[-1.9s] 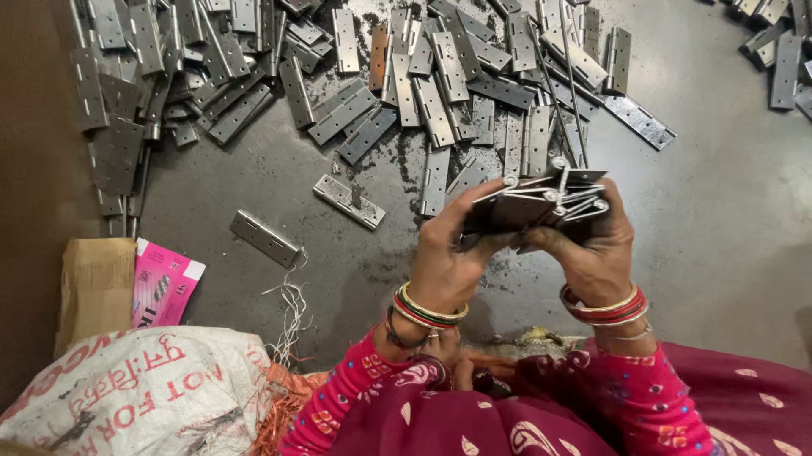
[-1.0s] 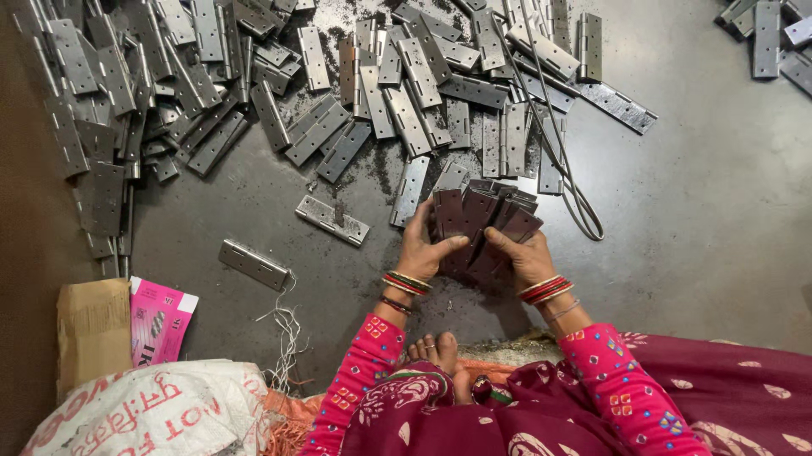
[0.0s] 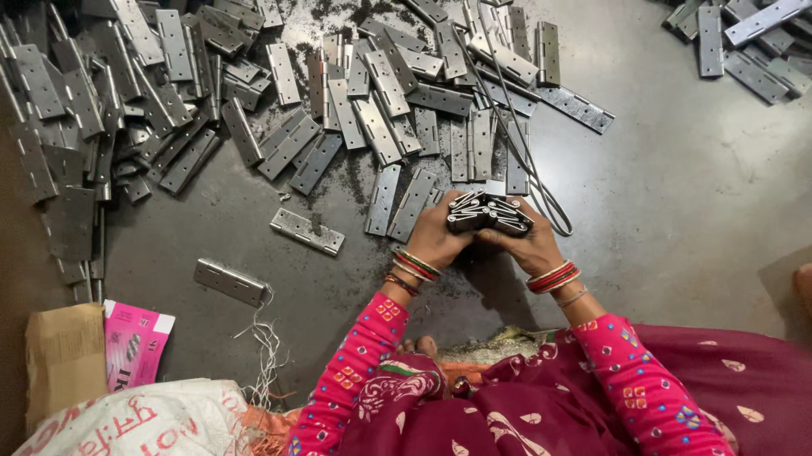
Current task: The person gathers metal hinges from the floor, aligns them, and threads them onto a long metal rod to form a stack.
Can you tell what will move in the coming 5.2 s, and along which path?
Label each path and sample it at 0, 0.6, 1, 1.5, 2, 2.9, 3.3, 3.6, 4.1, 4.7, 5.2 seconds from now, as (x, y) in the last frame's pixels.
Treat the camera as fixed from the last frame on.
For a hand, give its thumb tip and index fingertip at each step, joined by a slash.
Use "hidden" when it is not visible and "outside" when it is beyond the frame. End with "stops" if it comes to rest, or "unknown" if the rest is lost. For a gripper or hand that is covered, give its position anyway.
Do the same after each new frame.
bundle of steel hinges: (488, 215) (499, 215) (540, 220) (502, 208) (502, 212) (671, 140) hidden hidden hidden hidden hidden
long U-shaped metal rod: (513, 133) (513, 133) (513, 133) (513, 133) (513, 133) (513, 133) (513, 133) (513, 133) (501, 115) (531, 99) (474, 105)
small stack of steel hinges: (398, 203) (398, 203) (398, 203) (398, 203) (398, 203) (398, 203) (398, 202) (404, 203) (398, 202) (384, 191) (395, 195)
left hand: (479, 227)/(473, 195) (480, 240)/(483, 192) (488, 224)/(506, 183) (478, 222)/(487, 180) (467, 207)/(495, 172) (532, 177)/(527, 150) (430, 214)/(412, 191) (413, 199)/(403, 186) (437, 221)/(415, 200) (393, 206)/(376, 186) (405, 213)/(376, 193)
right hand: (481, 233)/(492, 203) (488, 243)/(498, 198) (518, 242)/(545, 191) (494, 228)/(503, 190) (490, 227)/(499, 178) (756, 112)/(729, 83) unknown

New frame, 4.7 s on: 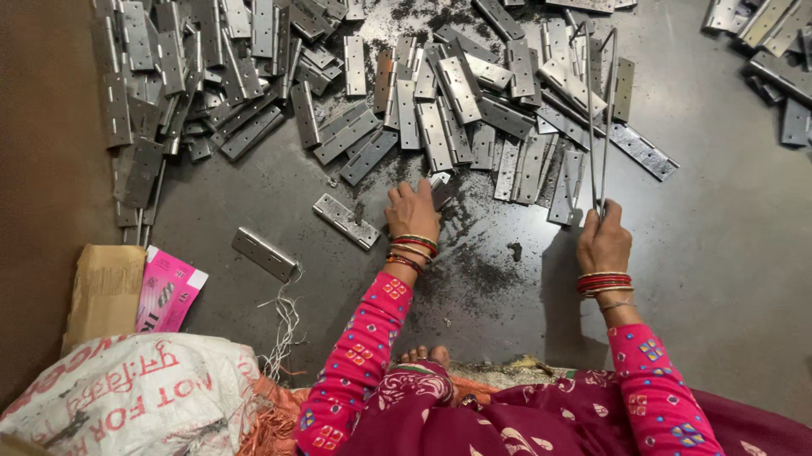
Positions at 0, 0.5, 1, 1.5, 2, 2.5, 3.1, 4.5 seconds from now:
long U-shaped metal rod: (599, 133) (538, 129) (531, 233) (440, 110) (509, 194) (606, 154) (648, 177) (648, 177)
bundle of steel hinges: hidden hidden hidden hidden hidden hidden (497, 175) (471, 268)
small stack of steel hinges: (429, 196) (439, 202) (429, 220) (408, 240) (396, 250) (438, 174) (463, 138) hidden
left hand: (434, 213)/(421, 189) (444, 222)/(419, 196) (449, 229)/(421, 212) (423, 229)/(410, 221) (409, 237)/(400, 231) (450, 208)/(439, 184) (481, 156)/(451, 127) (471, 288)/(451, 243)
right hand: (591, 205)/(606, 196) (530, 208)/(552, 175) (544, 333)/(565, 295) (491, 169)/(476, 137) (573, 288)/(570, 249) (619, 253)/(635, 222) (508, 179)/(557, 184) (490, 278)/(490, 262)

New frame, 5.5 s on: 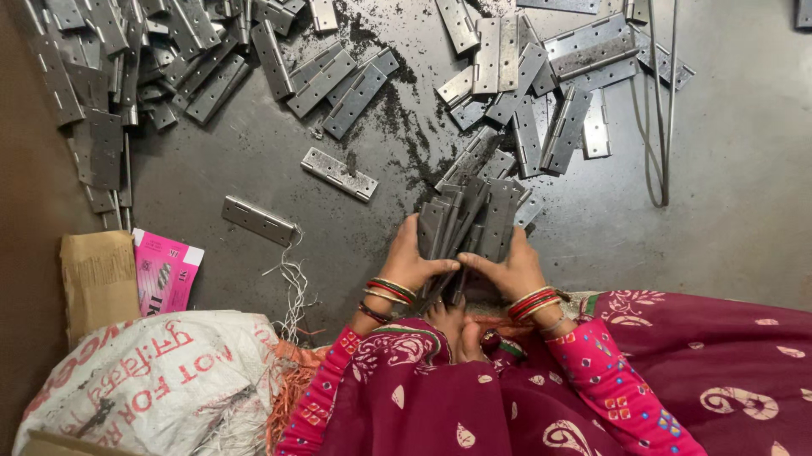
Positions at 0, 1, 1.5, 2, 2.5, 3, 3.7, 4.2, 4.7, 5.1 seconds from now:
bundle of steel hinges: (467, 228) (451, 230) (439, 231) (440, 224) (441, 232) (429, 227) (414, 221) (407, 211) (385, 202) (360, 257)
left hand: (455, 265)/(421, 213) (439, 263)/(422, 221) (439, 265)/(414, 219) (436, 255)/(411, 214) (447, 275)/(423, 228) (439, 264)/(412, 220) (420, 248)/(382, 185) (414, 243)/(382, 194) (387, 241)/(347, 194) (381, 288)/(319, 213)
right hand: (468, 256)/(500, 233) (453, 256)/(477, 224) (448, 255)/(468, 218) (441, 243)/(452, 225) (443, 253)/(449, 227) (439, 248)/(447, 204) (408, 262)/(408, 182) (414, 247)/(407, 186) (375, 240)/(383, 176) (369, 314)/(345, 214)

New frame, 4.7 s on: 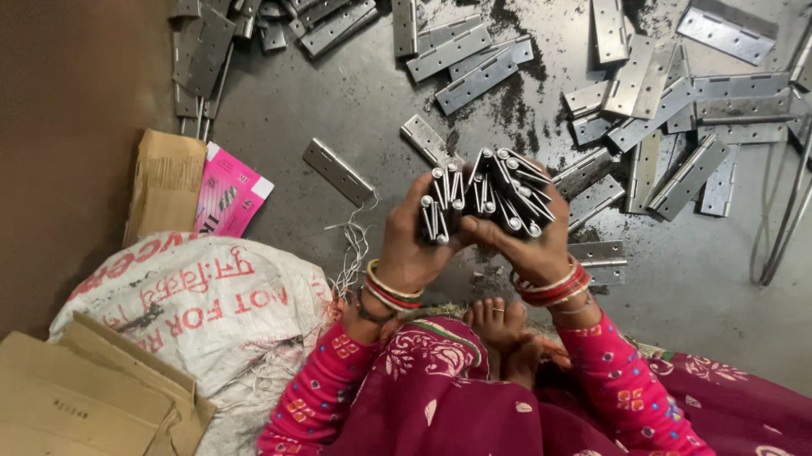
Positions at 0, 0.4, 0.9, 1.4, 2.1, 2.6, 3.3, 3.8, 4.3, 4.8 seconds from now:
bundle of steel hinges: (486, 196) (432, 242) (433, 237) (423, 202) (419, 192) (431, 200) (414, 179) (418, 190) (435, 204) (735, 224)
left hand: (471, 236)/(444, 176) (440, 279)/(409, 187) (429, 262)/(410, 207) (420, 238)/(387, 180) (417, 214)/(397, 173) (431, 223)/(391, 166) (411, 197)/(396, 168) (425, 209)/(380, 144) (442, 206)/(407, 156) (699, 279)/(751, 182)
right hand: (467, 232)/(496, 170) (425, 302)/(428, 194) (426, 271)/(432, 217) (435, 250)/(448, 175) (413, 219)/(422, 170) (432, 232)/(439, 154) (412, 204)/(416, 166) (414, 228)/(418, 144) (453, 183)/(434, 180) (773, 239)/(728, 186)

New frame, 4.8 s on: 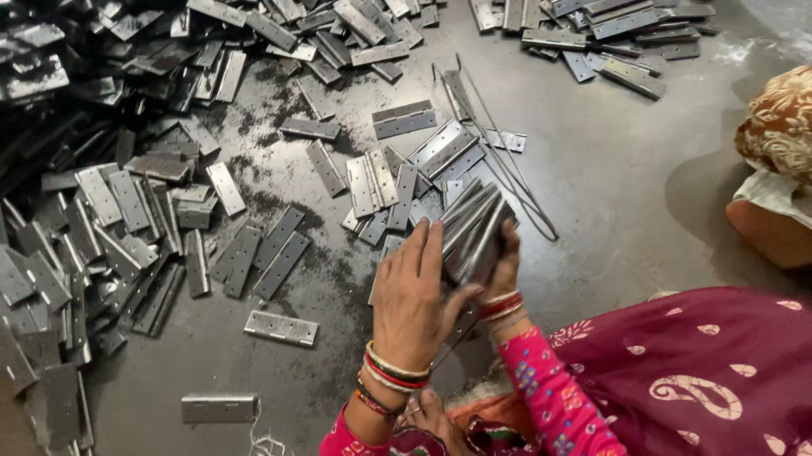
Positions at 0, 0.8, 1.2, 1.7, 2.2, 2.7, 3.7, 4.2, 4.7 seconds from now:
bundle of steel hinges: hidden hidden hidden hidden hidden (257, 253) (252, 305) (257, 351) (412, 259)
folded dark steel hinge: (218, 408) (218, 408) (223, 398) (209, 375) (279, 340) hidden hidden hidden hidden
folded shiny steel hinge: (280, 328) (280, 328) (280, 328) (280, 328) (302, 343) hidden hidden hidden hidden
folded blue-grey steel hinge: (280, 265) (280, 265) (280, 265) (280, 265) (280, 265) (280, 265) (278, 290) (300, 291) hidden
left hand: (471, 291)/(427, 225) (332, 358)/(310, 336) (232, 395)/(211, 410) (227, 371)/(207, 375) (299, 325)/(302, 313) (257, 273)/(244, 261) (258, 301)/(248, 301) (261, 339)/(250, 327) (412, 276)/(390, 260)
right hand: (510, 219)/(470, 203) (482, 170)/(488, 159) (447, 233)/(453, 217) (433, 257)/(437, 235) (335, 265)/(326, 243) (284, 254)/(281, 238) (302, 290)/(294, 264) (338, 294)/(332, 285) (475, 327)/(457, 315)

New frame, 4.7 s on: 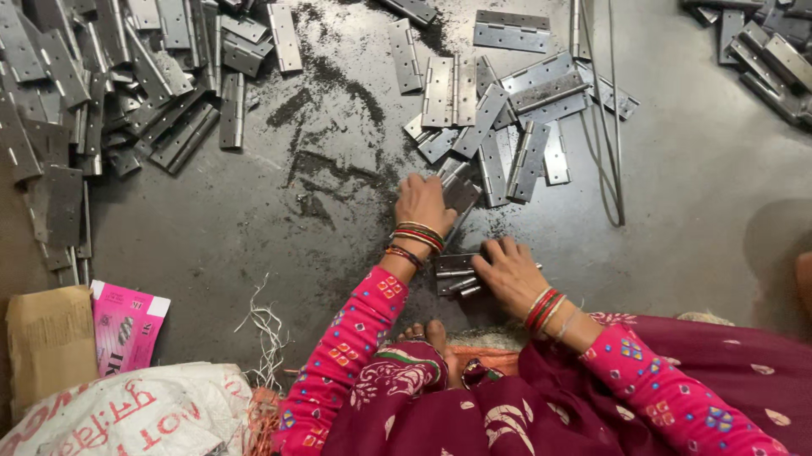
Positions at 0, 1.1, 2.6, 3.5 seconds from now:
bundle of steel hinges: (457, 193) (447, 234) (542, 245) (570, 242)
left hand: (449, 209)/(433, 185) (435, 237)/(417, 213) (501, 253)/(534, 194) (547, 266)/(567, 215)
right hand: (494, 281)/(481, 264) (472, 230)/(474, 220) (533, 275)/(548, 214) (577, 217)/(596, 191)

